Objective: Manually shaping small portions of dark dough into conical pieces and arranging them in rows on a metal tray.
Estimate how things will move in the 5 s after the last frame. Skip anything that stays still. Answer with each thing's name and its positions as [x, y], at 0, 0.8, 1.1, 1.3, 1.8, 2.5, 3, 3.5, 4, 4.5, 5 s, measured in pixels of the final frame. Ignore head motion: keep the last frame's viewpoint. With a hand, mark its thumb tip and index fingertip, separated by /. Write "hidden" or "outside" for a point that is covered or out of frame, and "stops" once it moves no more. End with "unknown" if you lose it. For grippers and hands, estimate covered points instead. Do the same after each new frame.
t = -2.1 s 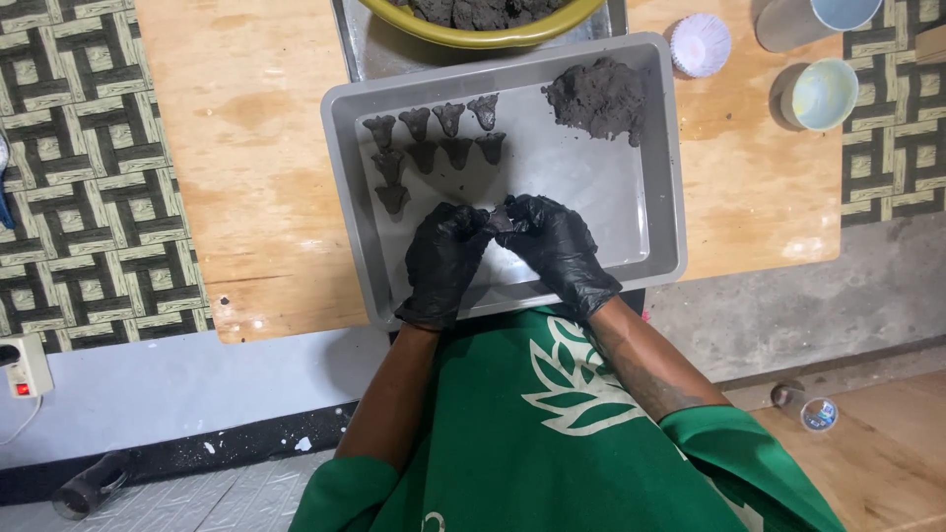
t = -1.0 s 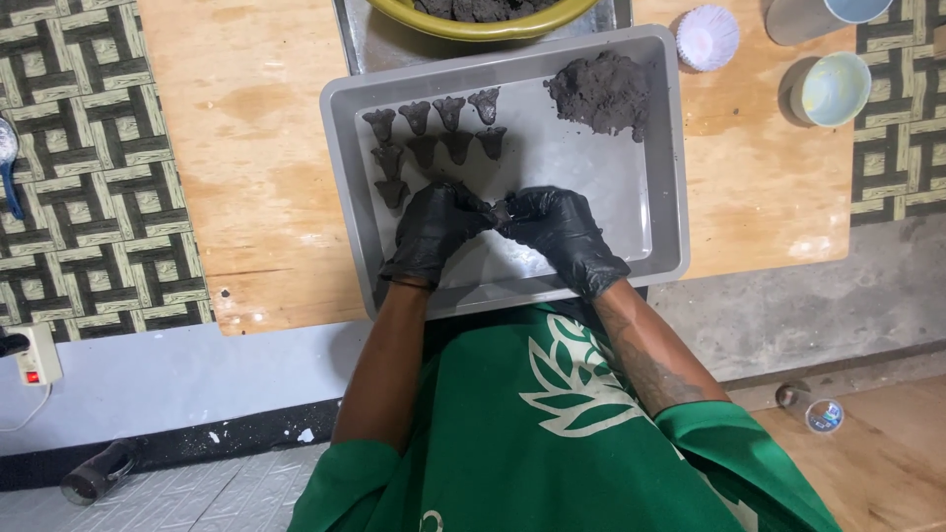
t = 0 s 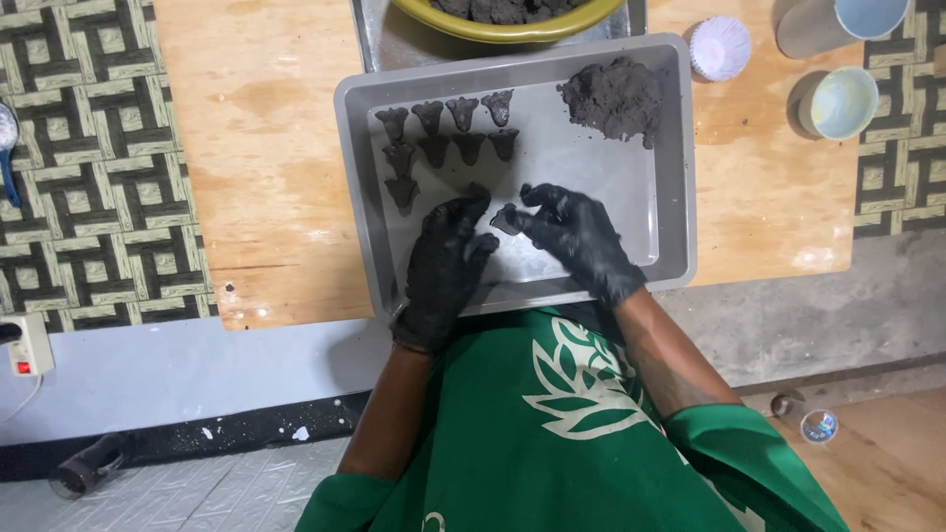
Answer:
left hand: [495, 232]/[487, 195] [496, 228]/[492, 208] [489, 232]/[494, 209] [493, 227]/[489, 207] [501, 227]/[487, 220] [500, 229]/[497, 210] [476, 229]/[471, 218] [485, 223]/[470, 206] [480, 227]/[479, 208] [479, 228]/[472, 213] [486, 219]/[476, 203]
right hand: [505, 224]/[515, 210] [501, 256]/[512, 210] [500, 268]/[523, 219] [495, 265]/[519, 215] [503, 241]/[502, 192] [504, 242]/[504, 202] [504, 234]/[506, 192] [502, 210]/[520, 200] [497, 213]/[519, 189] [536, 201]/[548, 166] [578, 182]/[594, 156]

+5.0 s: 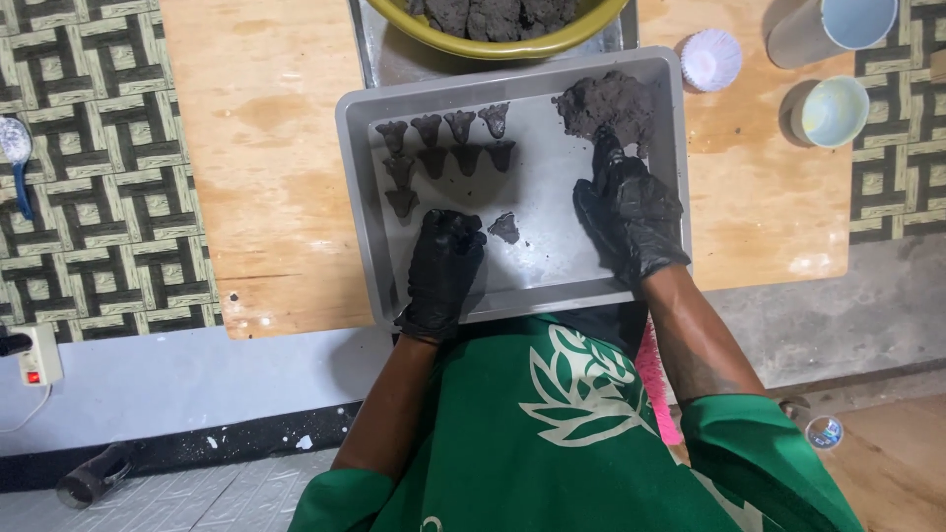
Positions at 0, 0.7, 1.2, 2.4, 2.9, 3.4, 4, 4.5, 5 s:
left hand: [485, 231]/[475, 217] [485, 234]/[477, 222] [497, 238]/[488, 211] [528, 277]/[515, 218] [489, 253]/[469, 213] [485, 254]/[474, 209] stops
right hand: [572, 196]/[587, 171] [506, 273]/[509, 232] [513, 267]/[519, 221] [536, 237]/[537, 207] [503, 230]/[515, 238] [489, 217]/[501, 224] [482, 226]/[506, 224] [492, 237]/[523, 232] [491, 236]/[523, 227]

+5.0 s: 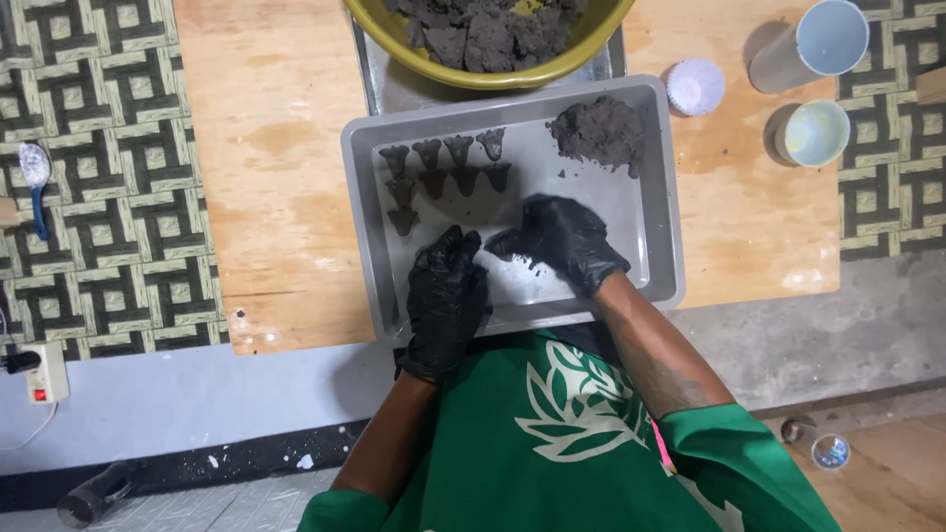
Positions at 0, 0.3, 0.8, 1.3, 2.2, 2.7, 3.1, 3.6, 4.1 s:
left hand: [479, 272]/[475, 230] [474, 269]/[474, 229] [479, 247]/[460, 222] [476, 270]/[473, 231] [464, 267]/[455, 229] [465, 264]/[456, 227] [465, 267]/[456, 228] [468, 266]/[458, 228] [497, 269]/[468, 225]
right hand: [487, 251]/[519, 242] [484, 239]/[508, 228] [495, 230]/[514, 217] [496, 245]/[517, 227] [493, 228]/[515, 217] [493, 253]/[517, 230] [489, 252]/[515, 226] [478, 242]/[506, 212] [502, 229]/[525, 212]

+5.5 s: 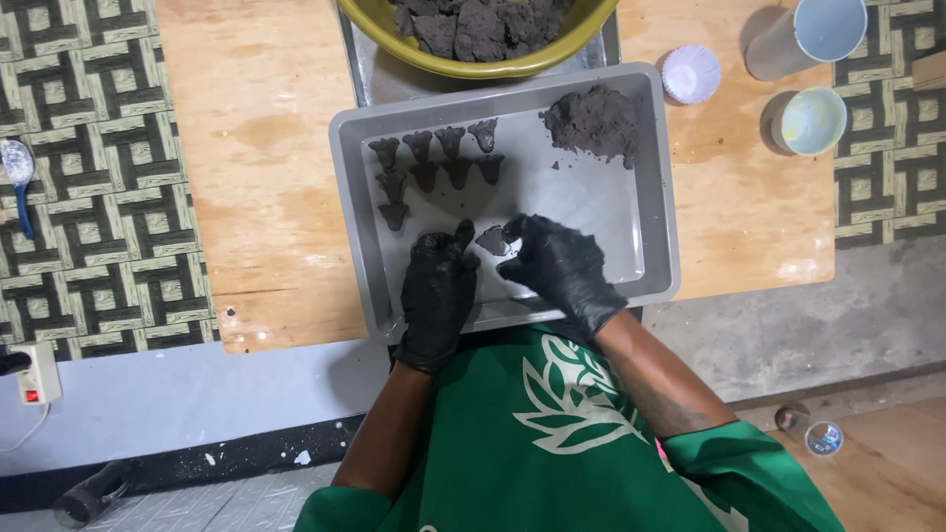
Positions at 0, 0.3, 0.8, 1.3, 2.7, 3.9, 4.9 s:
left hand: [475, 257]/[467, 230] [507, 279]/[481, 248] [507, 271]/[466, 235] [521, 233]/[469, 215] [496, 252]/[480, 210] [504, 239]/[492, 218] [504, 240]/[485, 213]
right hand: [497, 271]/[506, 238] [502, 277]/[508, 241] [508, 268]/[508, 235] [522, 255]/[522, 225] [526, 253]/[516, 222] [521, 269]/[520, 254] [522, 267]/[520, 251]

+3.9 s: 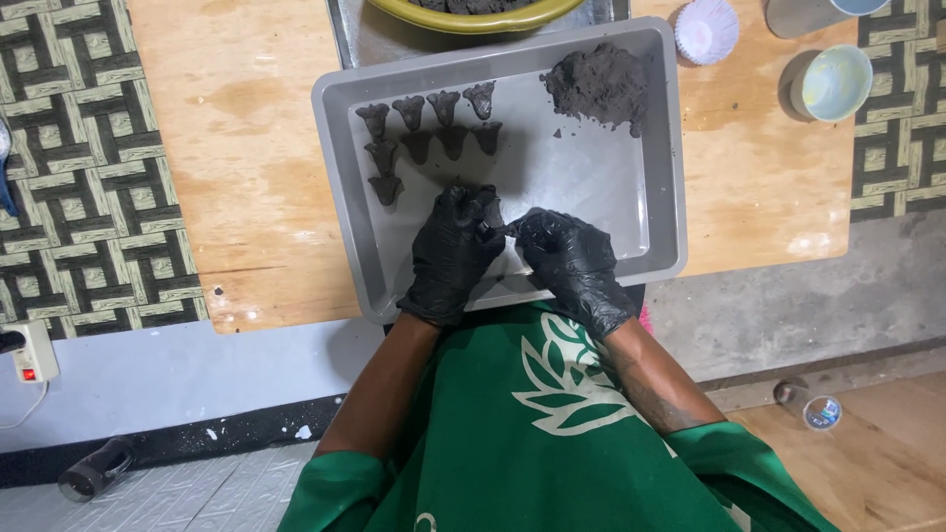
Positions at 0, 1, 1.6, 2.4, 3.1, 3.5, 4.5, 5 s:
left hand: [501, 214]/[489, 192] [501, 215]/[481, 187] [431, 173]/[406, 141] [429, 166]/[395, 120] [419, 162]/[374, 110] [428, 165]/[384, 113] [455, 173]/[393, 110] [458, 189]/[402, 119]
right hand: [520, 246]/[518, 230] [520, 244]/[518, 227] [487, 233]/[480, 203] [437, 232]/[436, 197] [448, 215]/[431, 182] [442, 223]/[426, 178] [449, 232]/[446, 193] [446, 236]/[449, 195]

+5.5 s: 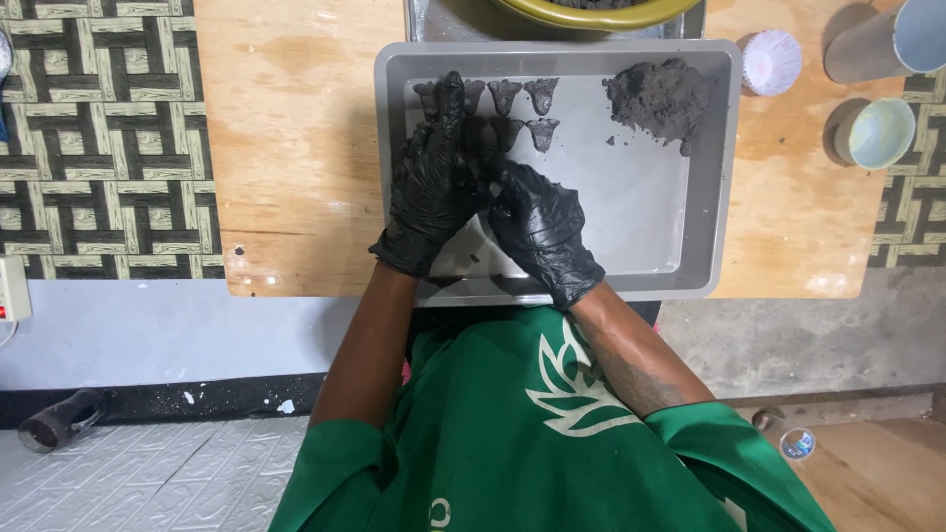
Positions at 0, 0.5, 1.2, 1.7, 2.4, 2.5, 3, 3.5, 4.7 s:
left hand: [507, 169]/[464, 97] [497, 171]/[459, 96] [498, 149]/[466, 98] [497, 151]/[474, 100] [499, 164]/[464, 97] [497, 154]/[471, 98] [501, 170]/[479, 112] [502, 151]/[475, 107] [496, 147]/[475, 100]

